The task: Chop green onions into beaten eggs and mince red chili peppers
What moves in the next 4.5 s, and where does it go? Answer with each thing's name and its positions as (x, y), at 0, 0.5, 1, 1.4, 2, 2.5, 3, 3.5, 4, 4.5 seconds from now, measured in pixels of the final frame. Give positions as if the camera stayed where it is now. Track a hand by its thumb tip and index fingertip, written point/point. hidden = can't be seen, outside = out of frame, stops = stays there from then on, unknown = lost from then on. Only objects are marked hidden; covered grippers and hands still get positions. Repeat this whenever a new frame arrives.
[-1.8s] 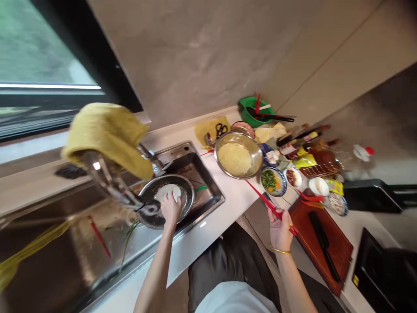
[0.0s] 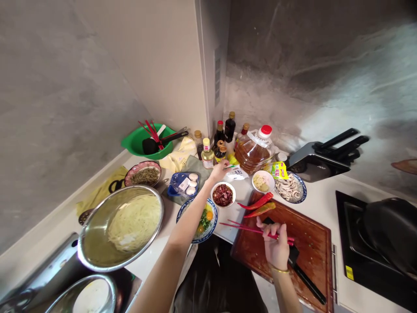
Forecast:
pair of red chopsticks: (257, 231) (240, 215) (221, 234) (228, 233) (231, 236) (228, 235) (230, 237) stops
white salt bag: (233, 173) (229, 180) (181, 208) (177, 239) (179, 232) (181, 235) (185, 238) (186, 240) (188, 238) (185, 233)
left hand: (231, 168)/(230, 166) (211, 178)/(208, 169) (164, 235)/(172, 228) (157, 263)/(157, 257) (171, 246)/(169, 244) (175, 245)/(174, 240) (180, 246)/(180, 241) (181, 249)/(181, 244) (184, 247)/(183, 244) (177, 244)/(176, 241)
right hand: (284, 226)/(273, 236) (239, 197)/(246, 205) (220, 219)/(216, 214) (242, 227)/(233, 228) (241, 231)/(231, 232) (230, 239)/(226, 238) (231, 239)/(227, 238) (233, 242)/(229, 240) stops

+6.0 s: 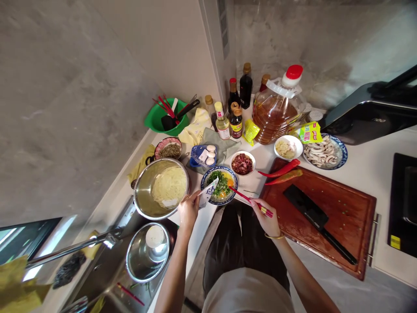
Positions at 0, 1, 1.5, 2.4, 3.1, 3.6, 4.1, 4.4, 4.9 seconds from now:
pair of red chopsticks: (250, 201) (252, 202) (252, 200) (253, 195) (232, 189) (227, 182) (222, 196) (220, 185) (215, 187)
white salt bag: (208, 192) (211, 188) (210, 190) (228, 141) (238, 137) stops
left hand: (199, 196)/(200, 192) (202, 191)/(203, 187) (201, 192)/(203, 188) (232, 140)/(232, 142) (215, 200)/(211, 194) (216, 200)/(211, 190) stops
right hand: (254, 205)/(250, 202) (254, 203)/(251, 201) (254, 203)/(251, 201) (259, 196)/(255, 194) (236, 191)/(232, 188) (226, 187)/(223, 183) (220, 195)/(218, 192) (219, 185)/(218, 182) (217, 189)/(213, 187)

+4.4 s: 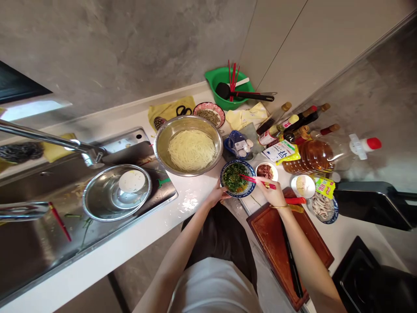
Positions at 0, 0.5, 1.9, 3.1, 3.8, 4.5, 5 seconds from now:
pair of red chopsticks: (258, 182) (251, 180) (260, 191) (263, 189) (278, 222) outside outside
blue patterned bowl of eggs and green onions: (238, 178) (238, 178) (238, 178) (238, 179) (243, 188) outside outside
left hand: (229, 190)/(224, 177) (230, 190)/(226, 177) (229, 191)/(226, 178) (229, 190)/(226, 178) (233, 199)/(230, 184) outside outside
right hand: (259, 181)/(255, 177) (253, 183)/(248, 178) (257, 190)/(252, 187) (260, 188)/(255, 185) (285, 228)/(280, 219) outside outside

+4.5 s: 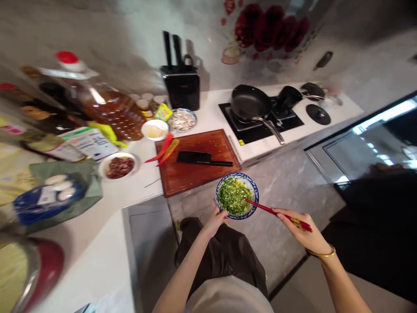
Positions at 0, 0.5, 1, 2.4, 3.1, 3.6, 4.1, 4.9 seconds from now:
pair of red chopsticks: (277, 214) (339, 240) (352, 242) (365, 251) (338, 241) (341, 236) (334, 238) (356, 242)
blue patterned bowl of eggs and green onions: (237, 196) (293, 211) (304, 220) (315, 220) (310, 223) (307, 221) (308, 218) (314, 224)
left hand: (230, 211)/(227, 200) (287, 221)/(278, 207) (295, 225)/(290, 214) (305, 224)/(299, 212) (298, 227)/(293, 215) (295, 226)/(291, 214) (299, 225)/(292, 214) (302, 226)/(297, 215)
right hand: (282, 221)/(274, 214) (339, 237)/(324, 232) (358, 243)/(341, 237) (370, 250)/(352, 244) (346, 242)/(332, 235) (346, 239)/(335, 231) (342, 236)/(328, 232) (360, 242)/(347, 235)

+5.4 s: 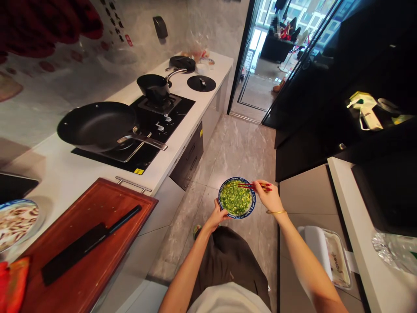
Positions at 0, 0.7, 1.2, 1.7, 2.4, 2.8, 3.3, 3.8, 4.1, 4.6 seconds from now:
pair of red chopsticks: (255, 186) (253, 192) (243, 193) (238, 197) (225, 200) (246, 183) (238, 177) (211, 214) (217, 197) (213, 208)
blue patterned bowl of eggs and green onions: (237, 198) (227, 194) (224, 197) (219, 199) (217, 193) (216, 189) (211, 196) (199, 204) (193, 207) (198, 207)
left hand: (229, 211)/(223, 201) (221, 211)/(216, 200) (218, 214)/(212, 204) (213, 216)/(207, 205) unknown
right hand: (255, 182)/(251, 183) (251, 190)/(246, 189) (243, 194)/(238, 192) (240, 193)/(236, 193) (221, 198)/(220, 203) (253, 178)/(248, 178) (243, 176)/(240, 177) (217, 212)/(212, 213) (220, 200)/(215, 199) (215, 203)/(211, 203)

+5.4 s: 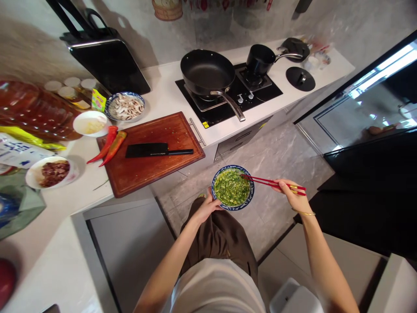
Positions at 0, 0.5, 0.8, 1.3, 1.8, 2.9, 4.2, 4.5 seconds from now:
pair of red chopsticks: (274, 183) (280, 188) (291, 206) (309, 219) (297, 211) (282, 213) (266, 209) (263, 204)
blue patterned bowl of eggs and green onions: (233, 188) (239, 181) (255, 181) (273, 193) (270, 195) (266, 193) (251, 190) (250, 189)
left hand: (222, 202)/(218, 187) (231, 193)/(227, 183) (247, 192)/(242, 183) (261, 200)/(257, 190) (257, 201)/(256, 189) (254, 201)/(252, 189) (240, 202)/(236, 188) (240, 201)/(236, 187)
right hand: (280, 185)/(275, 184) (286, 190)/(280, 188) (300, 209)/(292, 205) (315, 221)/(304, 215) (302, 215)/(294, 208) (282, 218)/(277, 209) (271, 216)/(264, 209) (266, 211)/(261, 203)

